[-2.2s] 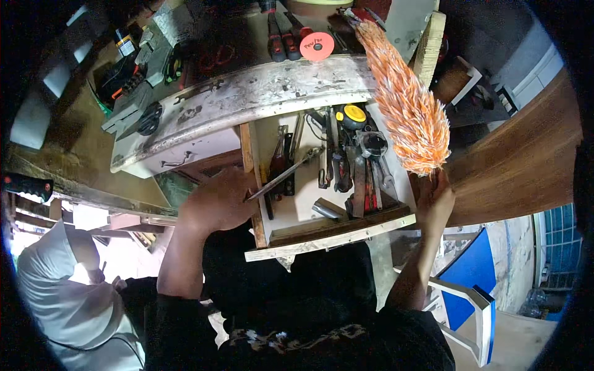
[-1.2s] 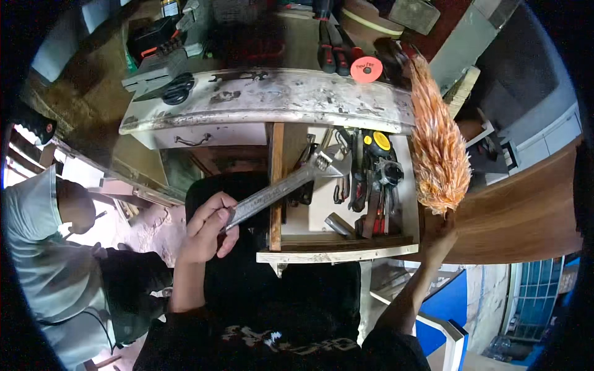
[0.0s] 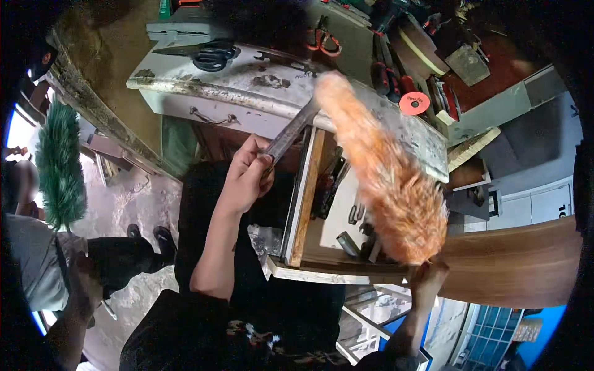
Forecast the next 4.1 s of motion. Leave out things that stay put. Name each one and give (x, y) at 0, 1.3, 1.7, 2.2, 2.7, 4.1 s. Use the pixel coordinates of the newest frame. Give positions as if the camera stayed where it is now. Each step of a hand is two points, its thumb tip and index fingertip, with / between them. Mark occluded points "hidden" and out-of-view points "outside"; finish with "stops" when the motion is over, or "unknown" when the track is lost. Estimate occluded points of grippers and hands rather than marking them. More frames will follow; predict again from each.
orange feather duster: (385, 181) (346, 185) (400, 168) (328, 187) (310, 208) (385, 170)
adjustable wrench: (295, 128) (314, 108) (300, 127) (311, 106) (295, 116) (308, 132)
left hand: (269, 155)/(271, 154) (264, 152)/(274, 147) (270, 150)/(296, 161) (271, 154)/(297, 163) (271, 170)/(277, 159) (290, 169)/(278, 164)
right hand: (418, 260)/(422, 257) (404, 253)/(407, 249) (418, 252)/(418, 250) (397, 265)/(403, 254) (388, 275)/(402, 263) (402, 259)/(406, 252)

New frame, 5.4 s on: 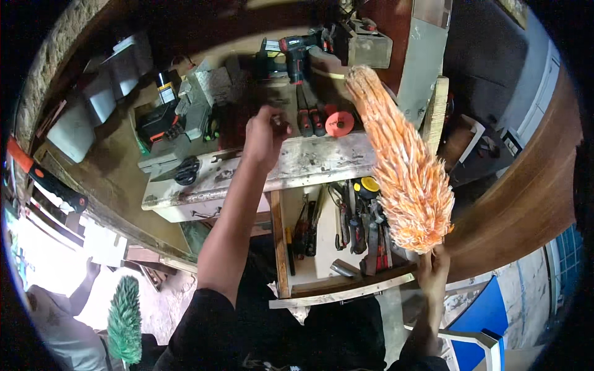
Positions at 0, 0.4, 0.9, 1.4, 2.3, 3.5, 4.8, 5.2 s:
orange feather duster: (405, 172) (393, 168) (385, 176) (415, 172) (439, 169) (427, 162) (319, 167) (317, 171)
adjustable wrench: (277, 116) (279, 109) (280, 104) (282, 110) stops
silver and black tape measure: (383, 210) (383, 210) (383, 210) (383, 210) (383, 210) (338, 220) (245, 228) (252, 228)
left hand: (270, 107)/(280, 112) (286, 101)/(293, 107) (291, 114)/(285, 117) (342, 206)/(333, 222) (382, 317)/(345, 322) (347, 240)/(332, 199) (222, 228)/(254, 218) (230, 226)/(268, 223)
right hand: (427, 247)/(425, 241) (422, 253)/(418, 244) (423, 254)/(419, 244) (429, 247)/(426, 239) (447, 240)/(445, 232) (437, 242)/(436, 229) (375, 251)/(371, 250) (372, 251)/(372, 249)

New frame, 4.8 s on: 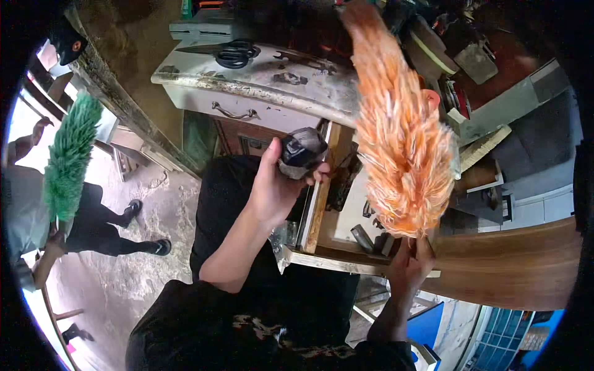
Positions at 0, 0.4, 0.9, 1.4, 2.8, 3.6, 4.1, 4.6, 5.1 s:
orange feather duster: (399, 130) (398, 133) (359, 139) (327, 147) (325, 160) (329, 160) (420, 163) (503, 230) (494, 217)
silver and black tape measure: (302, 152) (307, 156) (312, 188) (355, 221) (443, 123) (457, 123) stops
left hand: (275, 140)/(317, 146) (280, 141)/(332, 159) (277, 170)/(332, 167) (339, 226)/(345, 188) (340, 204)/(350, 193) (340, 209)/(352, 194) (356, 240)/(365, 165) (403, 196)/(408, 153) (403, 191)/(412, 159)
right hand: (410, 238)/(407, 235) (411, 238)/(411, 235) (390, 234)/(392, 229) (365, 244)/(386, 194) (461, 119)/(456, 123) (423, 188)/(426, 173) (423, 265)/(419, 263) (455, 281)/(450, 275) (443, 281)/(443, 274)

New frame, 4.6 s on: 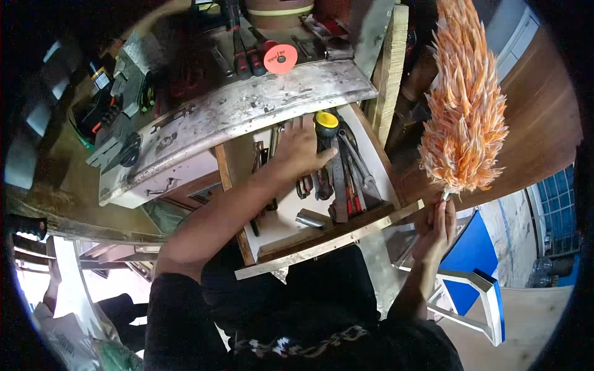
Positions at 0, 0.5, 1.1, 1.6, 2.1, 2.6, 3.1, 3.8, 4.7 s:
orange feather duster: (464, 107) (448, 100) (301, 113) (256, 155) (233, 154) (283, 116) (282, 125) (232, 153) (241, 158)
yellow and black tape measure: (326, 122) (330, 132) (255, 165) (247, 171) (238, 179) (230, 186) (247, 197) (280, 218) (329, 68)
left hand: (333, 153)/(309, 113) (334, 148)/(321, 114) (273, 182)/(238, 147) (278, 200)/(254, 170) (211, 208)/(234, 173) (217, 195)/(253, 169) (252, 233)/(257, 185) (288, 247)/(279, 194) (284, 215)/(277, 188)
right hand: (446, 200)/(437, 196) (439, 204)/(435, 196) (383, 221)/(382, 213) (356, 208)/(359, 205) (343, 232)/(340, 223) (355, 211)/(358, 216) (365, 204)/(366, 194) (306, 243)/(299, 180) (350, 80)/(349, 68)

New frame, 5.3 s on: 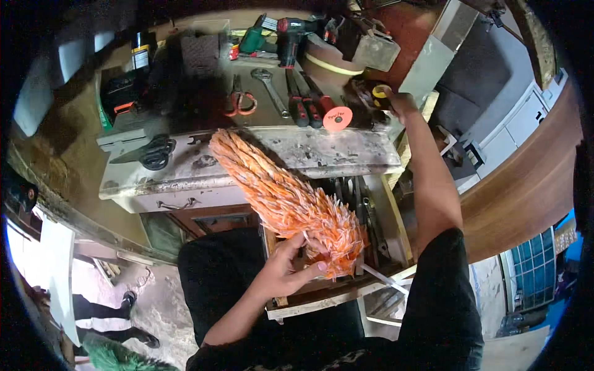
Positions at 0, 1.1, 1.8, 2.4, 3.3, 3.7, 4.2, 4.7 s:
orange feather duster: (290, 204) (278, 187) (304, 201) (455, 208) (460, 226) (447, 220) stops
yellow and black tape measure: (381, 94) hidden (388, 103) stops
pair of slim utility knives: hidden hidden hidden (317, 207) (307, 186) (316, 239) (321, 241) (324, 215)
left hand: (326, 266)/(323, 239) (333, 245)/(328, 230) (337, 274)/(334, 245) (322, 270)/(323, 261) (303, 203)/(300, 196) (312, 228)/(318, 226) (310, 230)/(322, 227) (319, 237)/(311, 224)

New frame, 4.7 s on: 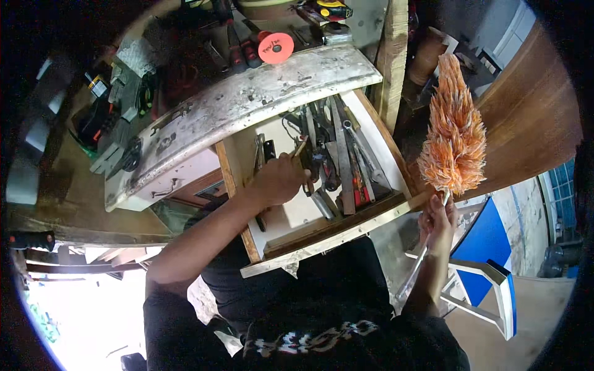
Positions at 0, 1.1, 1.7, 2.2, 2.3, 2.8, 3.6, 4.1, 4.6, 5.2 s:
orange feather duster: (454, 132) (363, 88) (293, 117) (251, 164) (247, 152) (217, 192) (250, 166) (263, 153) (260, 172) (216, 144)
pair of slim utility knives: (302, 153) (226, 176) (204, 176) (209, 202) (205, 197) (215, 204) (234, 218) (226, 198) (234, 201) (245, 205)
left hand: (302, 179)/(293, 167) (247, 188)/(242, 160) (217, 181)/(226, 179) (192, 190)/(212, 174) (196, 180)/(213, 172) (210, 184)/(227, 172) (184, 205)/(213, 179) (193, 202)/(232, 172) (195, 201)/(227, 171) (239, 194)/(265, 177)
right hand: (435, 197)/(435, 191) (402, 211)/(396, 198) (366, 228)/(360, 213) (319, 232)/(326, 220) (316, 227)/(324, 217) (307, 247)/(314, 234) (326, 235)/(331, 228) (343, 229)/(351, 231) (346, 226)/(348, 220) (273, 222)/(280, 182)

